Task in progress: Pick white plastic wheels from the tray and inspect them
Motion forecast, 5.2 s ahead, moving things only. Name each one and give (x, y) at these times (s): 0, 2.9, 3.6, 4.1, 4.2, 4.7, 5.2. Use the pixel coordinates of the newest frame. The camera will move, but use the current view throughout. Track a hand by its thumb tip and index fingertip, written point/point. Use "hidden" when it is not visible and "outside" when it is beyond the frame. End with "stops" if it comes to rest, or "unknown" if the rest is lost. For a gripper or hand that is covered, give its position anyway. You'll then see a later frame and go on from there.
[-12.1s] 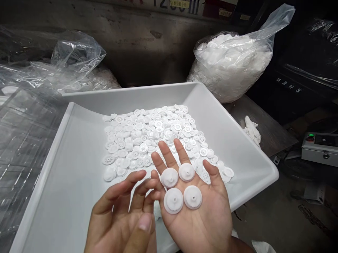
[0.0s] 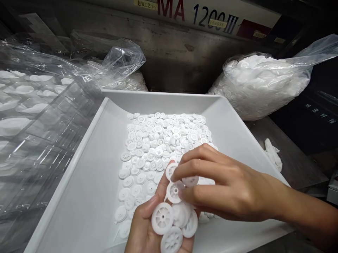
right hand: (188, 195)/(188, 201) (197, 200)/(188, 195) (198, 216)/(202, 235) (200, 212)/(201, 215) (203, 218)/(196, 212) (190, 221)/(193, 212) (182, 204)/(189, 208)

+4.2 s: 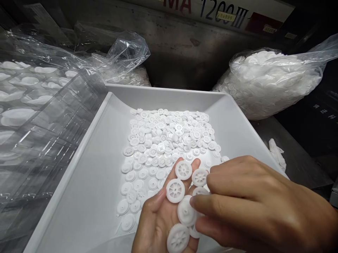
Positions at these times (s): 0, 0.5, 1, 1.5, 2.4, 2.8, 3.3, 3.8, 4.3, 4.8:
handful of about seven white plastic wheels: (185, 204) (185, 204) (185, 204) (181, 204) (180, 201) (179, 202) stops
left hand: (173, 183)/(185, 161) (174, 181)/(185, 161) (176, 181)/(185, 165) (174, 188)/(180, 162) (169, 188)/(170, 177) (165, 189)/(171, 168) (165, 190)/(166, 164) (157, 189)/(163, 166) (158, 190)/(160, 161) (154, 185)/(162, 158)
right hand: (206, 214)/(199, 209) (193, 217)/(195, 208) (186, 199)/(192, 204) (189, 212)/(189, 218) (206, 206)/(201, 206) (204, 218)/(208, 217) (201, 207)/(219, 226) (206, 211)/(220, 225) (201, 201)/(197, 190) (200, 202)/(204, 192)

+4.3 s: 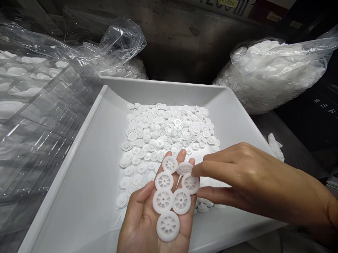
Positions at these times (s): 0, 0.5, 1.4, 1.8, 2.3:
left hand: (156, 184)/(158, 156) (152, 179)/(160, 153) (164, 177)/(176, 154) (164, 177)/(175, 154) (163, 176)/(178, 153)
right hand: (200, 194)/(195, 183) (199, 195)/(202, 185) (193, 234)/(193, 242) (191, 236)/(196, 240) (188, 235)/(171, 228)

